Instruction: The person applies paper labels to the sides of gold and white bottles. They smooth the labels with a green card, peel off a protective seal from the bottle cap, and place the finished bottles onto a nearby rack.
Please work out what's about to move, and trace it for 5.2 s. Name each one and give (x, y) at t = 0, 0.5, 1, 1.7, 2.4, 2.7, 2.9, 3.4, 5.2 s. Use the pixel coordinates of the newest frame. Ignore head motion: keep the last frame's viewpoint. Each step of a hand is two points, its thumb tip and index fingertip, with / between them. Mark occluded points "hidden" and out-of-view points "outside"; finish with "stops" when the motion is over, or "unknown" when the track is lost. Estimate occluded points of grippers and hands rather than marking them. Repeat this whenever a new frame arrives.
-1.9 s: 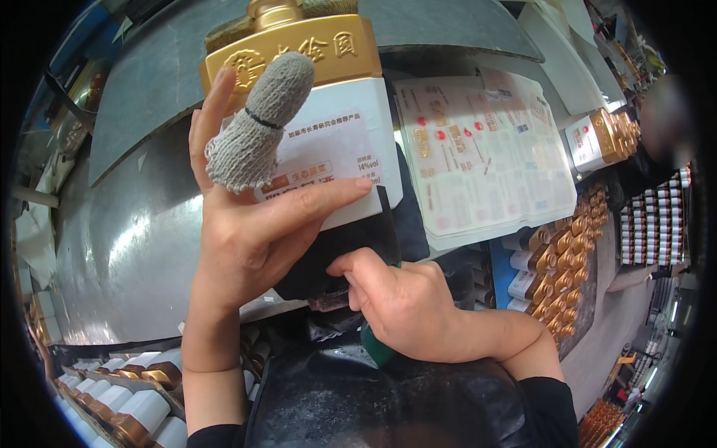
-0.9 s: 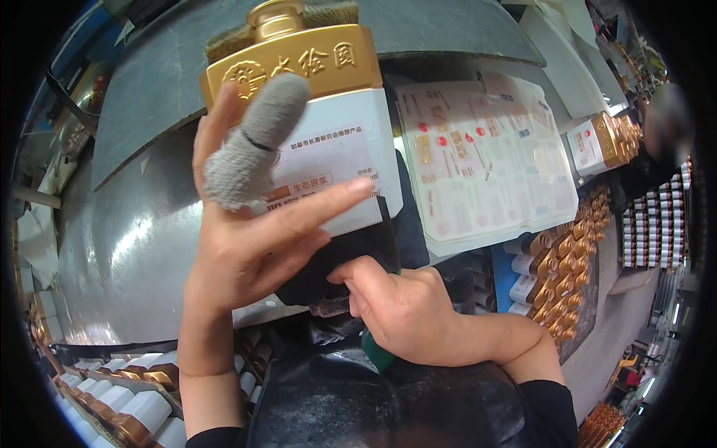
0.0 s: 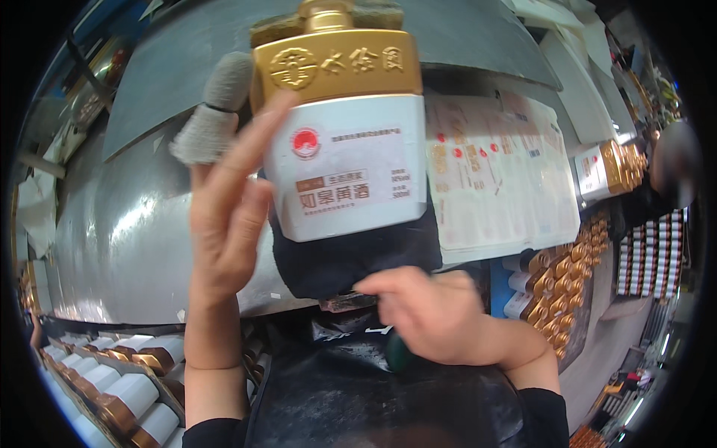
green card: (398, 351) (447, 255) (509, 150) (310, 274) (404, 248) (342, 272) (255, 161) (454, 272) (561, 263)
black notched strip: (432, 241) (456, 108) (451, 149) (433, 239) (524, 219) (486, 257) (344, 233) (515, 212) (570, 253)
left hand: (268, 181)/(281, 115) (311, 190)/(244, 101) (316, 212)/(249, 101) (233, 200)/(242, 123) (241, 201)/(238, 133) (215, 209)/(210, 140) (200, 218)/(194, 149) (185, 182)/(188, 135) (467, 266)/(481, 236)
right hand: (382, 300)/(369, 282) (394, 182)/(428, 177) (512, 69)/(482, 94) (365, 257)/(320, 256) (442, 230)/(426, 222) (386, 252)/(349, 255) (317, 191)/(307, 196) (461, 277)/(459, 263) (504, 258)/(524, 249)

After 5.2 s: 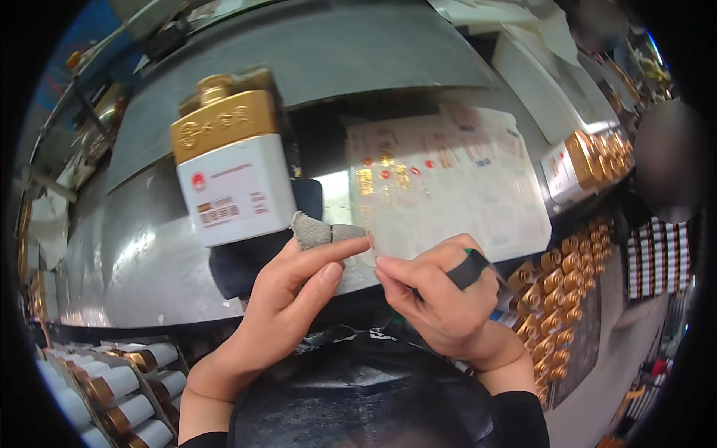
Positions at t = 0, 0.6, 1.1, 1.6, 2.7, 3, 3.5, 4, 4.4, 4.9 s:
gold and white bottle: (231, 164) (231, 164) (231, 164) (231, 164) (231, 176) (230, 174) (234, 178) stops
green card: (465, 272) (361, 308) (311, 280) (262, 173) (277, 135) (276, 136) (277, 137) (286, 108) (288, 95) (288, 103)
black notched strip: (477, 260) (404, 169) (294, 137) (255, 28) (270, 29) (267, 28) (267, 28) (252, 21) (235, 28) (235, 29)
small neck label strip: (372, 251) (299, 259) (248, 233) (201, 132) (232, 113) (224, 113) stops
left hand: (337, 275)/(362, 249) (269, 264)/(291, 262) (226, 239)/(239, 241) (161, 122)/(190, 143) (220, 122)/(220, 109) (210, 119)/(218, 108) (218, 125)/(221, 112) (212, 126)/(221, 111) (211, 126)/(218, 113) (217, 128)/(221, 115)
right hand: (394, 270)/(397, 258) (315, 253)/(307, 232) (259, 211)/(249, 211) (213, 126)/(225, 123) (240, 107)/(253, 107) (236, 108)/(249, 107) (239, 109)/(251, 108) (240, 108)/(241, 87) (229, 108)/(237, 89) (231, 110)/(240, 88)

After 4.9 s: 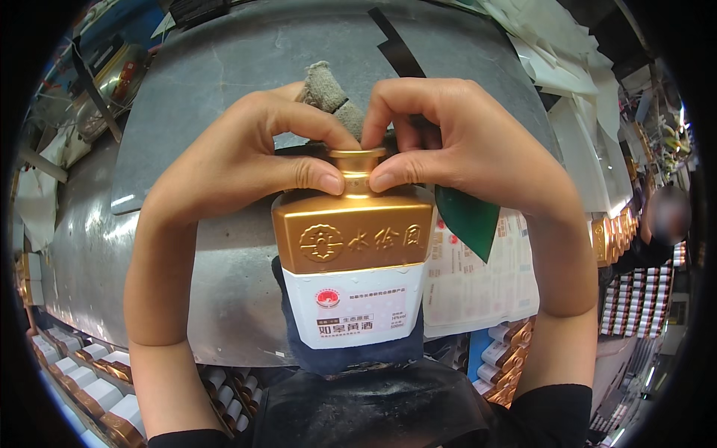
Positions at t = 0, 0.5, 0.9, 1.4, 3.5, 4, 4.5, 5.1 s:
gold and white bottle: (354, 263) (357, 254) (357, 254) (337, 257) hidden hidden hidden hidden
green card: (468, 221) (513, 240) (522, 292) (523, 301) hidden hidden hidden (573, 266)
black notched strip: (398, 50) (513, 82) (541, 175) (541, 195) hidden hidden hidden (621, 161)
left hand: (343, 200)/(332, 164) (315, 226)/(320, 156) (380, 266)/(364, 188) (281, 215)/(293, 177) (137, 344)/(127, 320) unknown
right hand: (374, 183)/(383, 148) (458, 155)/(443, 144) (494, 227)/(482, 213) (500, 242)/(490, 232) unknown

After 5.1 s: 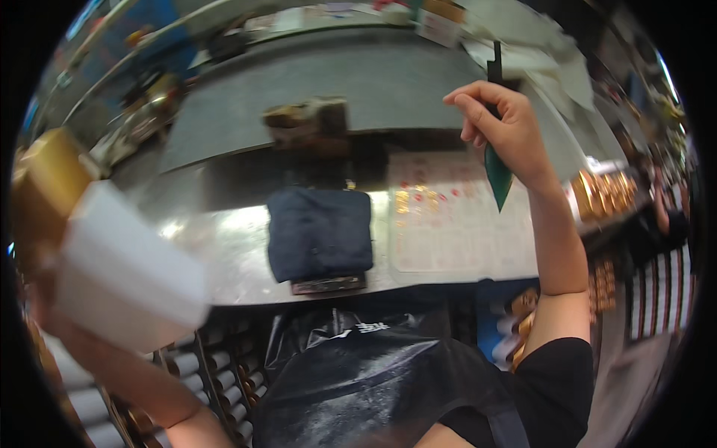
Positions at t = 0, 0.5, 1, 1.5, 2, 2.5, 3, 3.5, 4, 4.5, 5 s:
gold and white bottle: (106, 249) (301, 190) (262, 206) (275, 183) (300, 185) (300, 185) (300, 185) (300, 185) (309, 185) stops
green card: (497, 176) (520, 281) (505, 272) (497, 310) (512, 305) (532, 319) (388, 265) (390, 252) (389, 245) (374, 245) (375, 251)
black notched strip: (495, 69) (547, 222) (522, 214) (525, 255) (550, 263) (578, 272) (398, 135) (413, 156) (405, 140) (396, 135) (396, 140)
back label with barcode: hidden hidden (492, 207) (482, 256) (509, 263) (538, 269) (331, 204) (310, 217) stops
left hand: (45, 270)/(41, 216) (264, 164)/(247, 140) (227, 196)/(225, 191) (227, 188)/(225, 172) (239, 182)/(238, 142) (259, 237)/(274, 212) (226, 222)/(222, 190) (307, 261)/(253, 176) (295, 222)/(256, 160) (287, 200)/(254, 150) (283, 195)/(255, 149)
right hand: (459, 103)/(449, 108) (520, 231)/(513, 232) (503, 235)/(500, 218) (511, 277)/(505, 256) (521, 266)/(510, 277) (544, 274)/(549, 281) (352, 197)/(364, 201) (370, 192)/(371, 175) (353, 192)/(366, 150) (336, 203)/(358, 149) (335, 212)/(356, 148)

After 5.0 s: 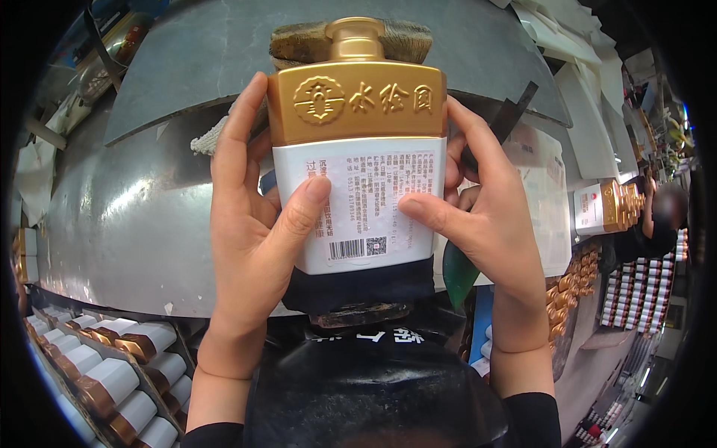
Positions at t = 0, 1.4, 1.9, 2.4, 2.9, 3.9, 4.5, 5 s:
green card: (459, 272) (454, 254) (447, 246) (451, 259) (453, 253) (464, 270) (521, 204) (339, 150)
black notched strip: (511, 115) (500, 102) (495, 91) (497, 104) (499, 101) (502, 119) (520, 155) (509, 41)
left hand: (326, 179)/(265, 87) (323, 180)/(260, 89) (321, 163)/(260, 89) (360, 204)/(262, 88) (335, 184)/(263, 91) (305, 186)/(259, 102) (349, 249)/(276, 126) (354, 250)/(278, 126)
right hand: (401, 205)/(433, 105) (412, 163)/(430, 110) (403, 156)/(424, 110) (401, 175)/(423, 113) (406, 172)/(424, 111) (415, 186)/(430, 123) (528, 124)/(485, 121) (378, 167)/(355, 121)

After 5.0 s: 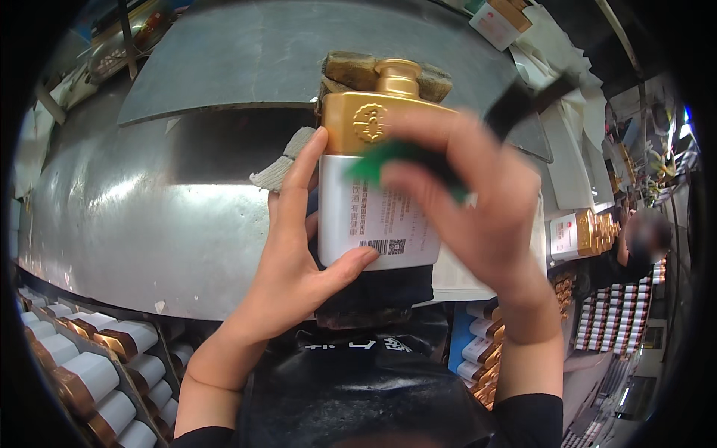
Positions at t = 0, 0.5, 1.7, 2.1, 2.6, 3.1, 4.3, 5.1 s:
green card: (387, 165) (430, 139) (383, 259) (430, 174) (321, 323) (510, 264) (504, 321) (468, 286)
black notched strip: (524, 103) (553, 126) (347, 318) (535, 141) (269, 353) (542, 222) hidden (504, 159)
front label with red logo: hidden hidden hidden hidden hidden hidden (503, 281) (401, 213)
left hand: (377, 253)/(322, 136) (320, 227)/(315, 159) (262, 220)/(262, 171) (270, 209)/(275, 164) (244, 218)/(226, 156) (328, 249)/(356, 179) (248, 197)/(246, 136) (333, 240)/(302, 151)
right hand: (412, 183)/(408, 144) (452, 164)/(453, 156) (373, 235)/(389, 231) (437, 203)/(440, 190) (330, 331)/(335, 318) (516, 234)/(506, 228) (516, 293)/(506, 298) (449, 202)/(446, 213)

